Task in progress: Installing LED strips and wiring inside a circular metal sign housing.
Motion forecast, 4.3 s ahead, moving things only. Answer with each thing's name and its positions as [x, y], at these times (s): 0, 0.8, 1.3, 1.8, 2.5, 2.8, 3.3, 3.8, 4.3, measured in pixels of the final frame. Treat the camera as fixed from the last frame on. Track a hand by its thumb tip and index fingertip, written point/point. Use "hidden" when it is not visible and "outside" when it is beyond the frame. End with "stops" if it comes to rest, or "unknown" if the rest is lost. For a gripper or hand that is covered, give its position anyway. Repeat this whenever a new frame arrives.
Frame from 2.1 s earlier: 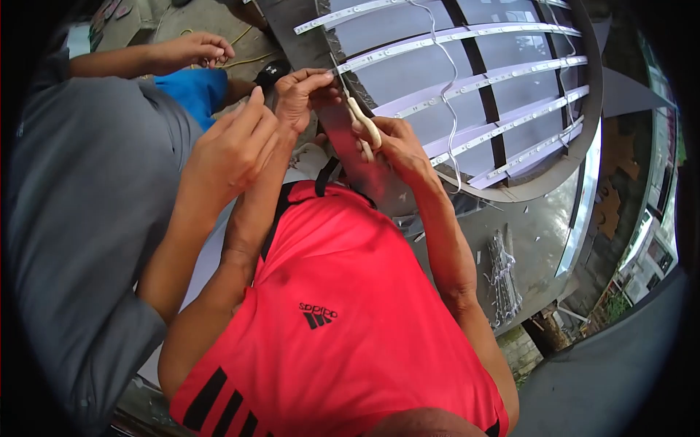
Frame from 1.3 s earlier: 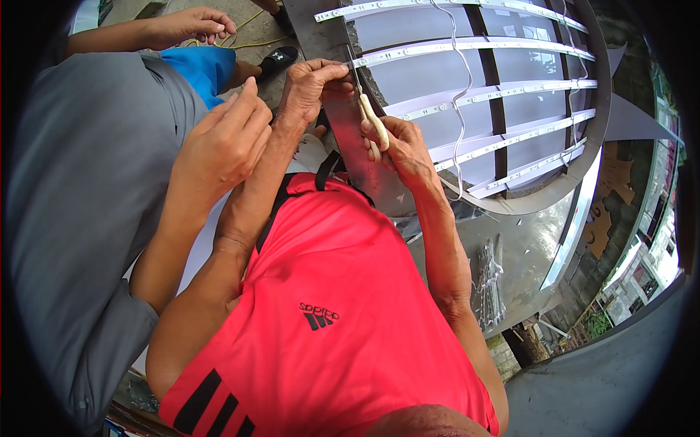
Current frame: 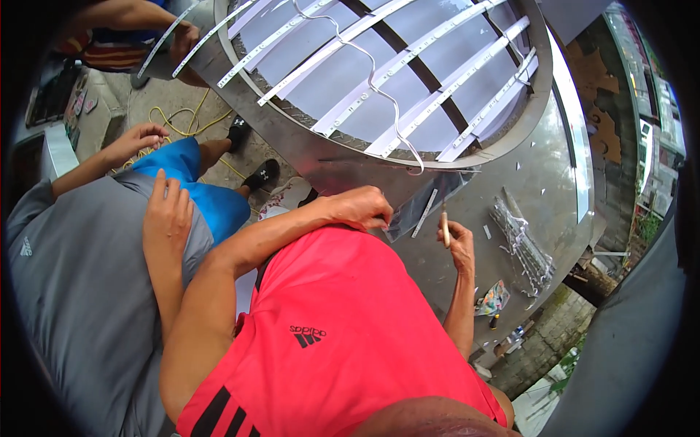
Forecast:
cream-handled scissors: [444, 222] [461, 225] [460, 229] [460, 230] [466, 230] [468, 232] [465, 229] [461, 233] [458, 231]
white LED strip: [334, 46] [371, 16] [335, 37] outside [368, 29] [370, 32] [358, 32] [405, 2] outside
left hand: [383, 227]/[386, 224] outside outside outside outside outside outside outside outside
right hand: [437, 235]/[437, 227] [457, 234]/[460, 234] [454, 239]/[458, 240] [454, 238]/[458, 240] [458, 235]/[465, 241] [459, 235]/[465, 242] [457, 235]/[463, 241] [454, 236]/[459, 242] [452, 237]/[456, 243]

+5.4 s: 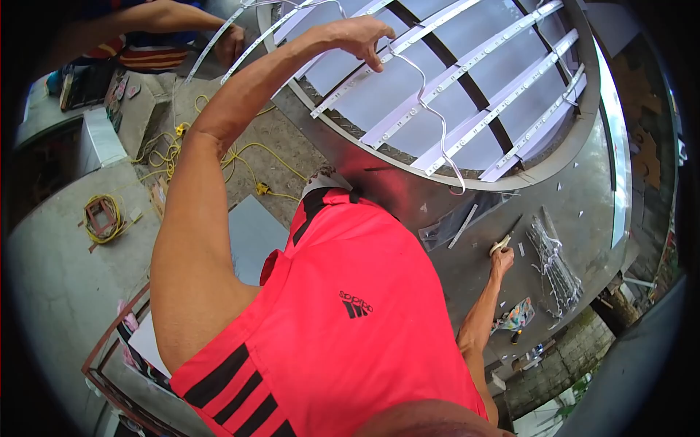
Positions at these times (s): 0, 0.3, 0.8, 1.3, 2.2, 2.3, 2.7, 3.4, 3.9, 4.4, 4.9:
cream-handled scissors: [506, 239] [504, 237] [500, 239] [496, 242] [615, 143] [614, 117] [591, 8] outside [616, 21] [625, 33] [627, 43]
white LED strip: [402, 43] [419, 29] [432, 22] [416, 27] [432, 21] [432, 20] [468, 16] [527, 4] outside outside [513, 4]
left hand: [377, 67]/[390, 37] [373, 69]/[391, 37] [402, 46]/[404, 23] [501, 1]/outside outside outside outside unknown
right hand: [496, 241]/[502, 249] [495, 241]/[501, 247] [492, 243]/[497, 249] [490, 247]/[494, 253] [605, 144]/[599, 142] [607, 120]/[599, 119] [586, 2]/[580, 2] unknown

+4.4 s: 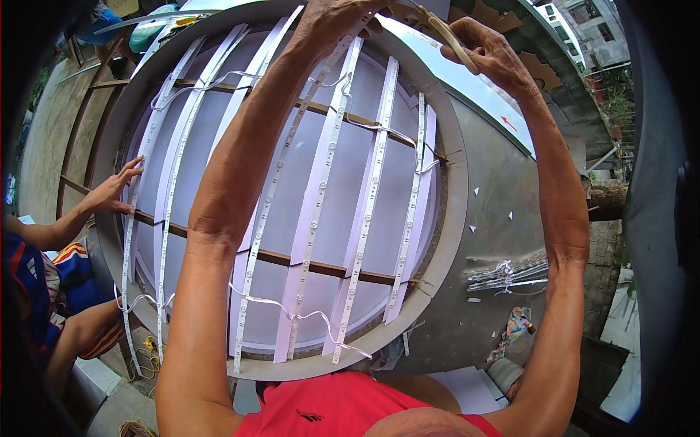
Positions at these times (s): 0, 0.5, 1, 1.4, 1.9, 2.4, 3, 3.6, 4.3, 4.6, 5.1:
cream-handled scissors: [444, 33] [455, 48] [460, 73] [460, 93] [467, 114] [472, 114] [497, 249] [457, 301] stops
white LED strip: [271, 191] [277, 195] [263, 242] [257, 261] [258, 272] [259, 273] [267, 218] [248, 264] [265, 243] [284, 225] [284, 225]
white LED strip: [249, 87] [249, 87] [249, 87] [249, 87] [249, 87] [249, 87] [249, 87] [249, 87] [249, 87] [209, 239] [208, 235]
left hand: outside [400, 6]/[405, 11] [417, 27]/[422, 31] [422, 49]/[425, 48] [438, 75]/[438, 70] [425, 63]/[429, 59] [280, 108]/[265, 97] [271, 218]/[256, 201] [173, 290]/[170, 283] [208, 330]/[201, 320] [207, 325]/[204, 318]
right hand: [444, 60]/[448, 37] [449, 74]/[454, 48] [452, 97]/[462, 76] [455, 117]/[466, 96] [458, 140]/[470, 124] [460, 134]/[467, 122] [489, 251]/[492, 253] [479, 284]/[483, 278] [249, 199]/[249, 189] [237, 170]/[242, 171] [240, 140]/[240, 146]

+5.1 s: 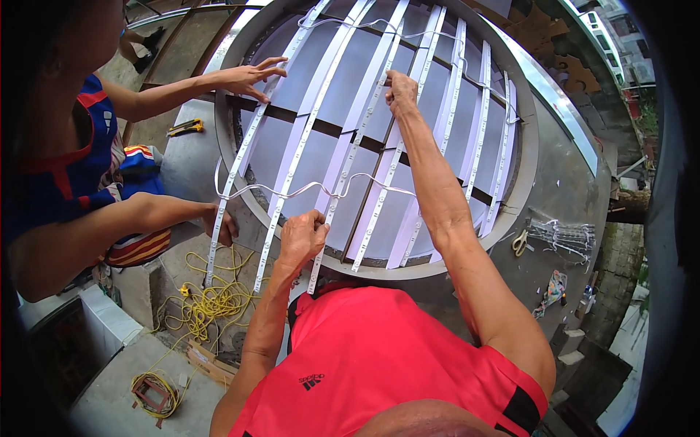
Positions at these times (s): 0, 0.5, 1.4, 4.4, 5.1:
white LED strip: [361, 131] [369, 125] [356, 126] [346, 147] [357, 142]
left hand: [326, 226]/[320, 220] [327, 230]/[324, 222] [326, 209]/[321, 208] [310, 258]/[292, 255] [305, 261]/[301, 266]
right hand: [388, 69]/[384, 75] [405, 28]/[402, 32] [398, 18]/[402, 19] [404, 13]/[412, 15] [399, 5]/[405, 4]

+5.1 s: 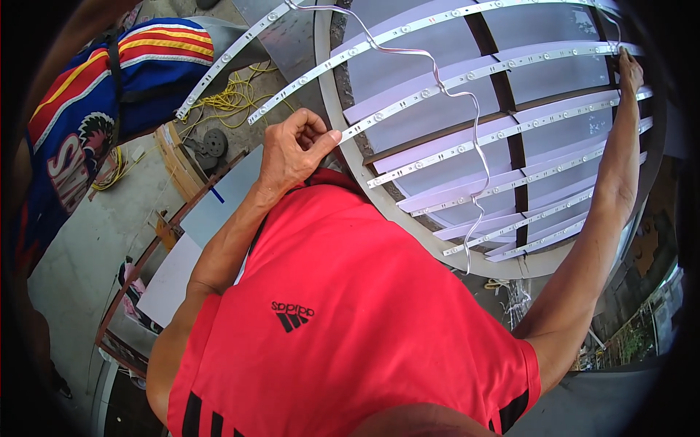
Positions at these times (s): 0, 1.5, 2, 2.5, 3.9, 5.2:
cream-handled scissors: hidden hidden hidden hidden [509, 285] [485, 307]
white LED strip: [481, 73] [464, 67] [499, 58] [472, 64] [453, 66] [482, 62]
left hand: [333, 132]/[324, 133] [338, 126]/[352, 108] [364, 120]/[361, 110] [368, 117]/[369, 111] [335, 118]/[330, 116] [341, 110]/[345, 107]
right hand: [619, 42]/[622, 48] [605, 47]/[603, 50] [607, 47]/[611, 50] [626, 65]/[628, 69] [634, 225]/[632, 219] [486, 303]/[486, 275]

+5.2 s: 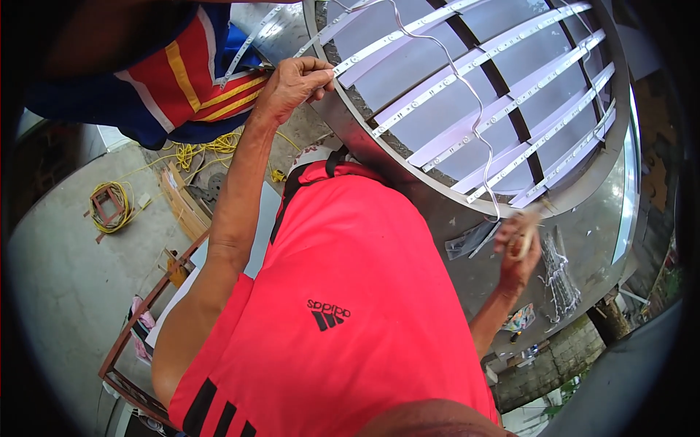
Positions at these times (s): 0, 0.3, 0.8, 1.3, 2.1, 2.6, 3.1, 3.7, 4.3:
cream-handled scissors: [526, 235] [401, 126] [368, 105] [373, 108] [377, 115] [530, 200] [536, 263] [491, 245] hidden
white LED strip: [437, 16] [447, 17] stops
white LED strip: [334, 23] [334, 23] [334, 23] [334, 23] [334, 23] [334, 23] [334, 23] outside outside
left hand: [332, 73]/[334, 74] [333, 73]/[337, 74] [336, 77]/[339, 79] [341, 79]/[343, 81] [344, 83]/[345, 85] [434, 225]/[438, 216] [488, 173]/[492, 164] [303, 55]/[302, 60] [302, 59]/[304, 66]
right hand: [525, 236]/[515, 215] [408, 149]/[407, 157] [377, 124]/[381, 133] [381, 126]/[386, 135] [384, 138]/[390, 139] [510, 222]/[511, 198] [524, 256]/[520, 258] [529, 249]/[534, 249] outside

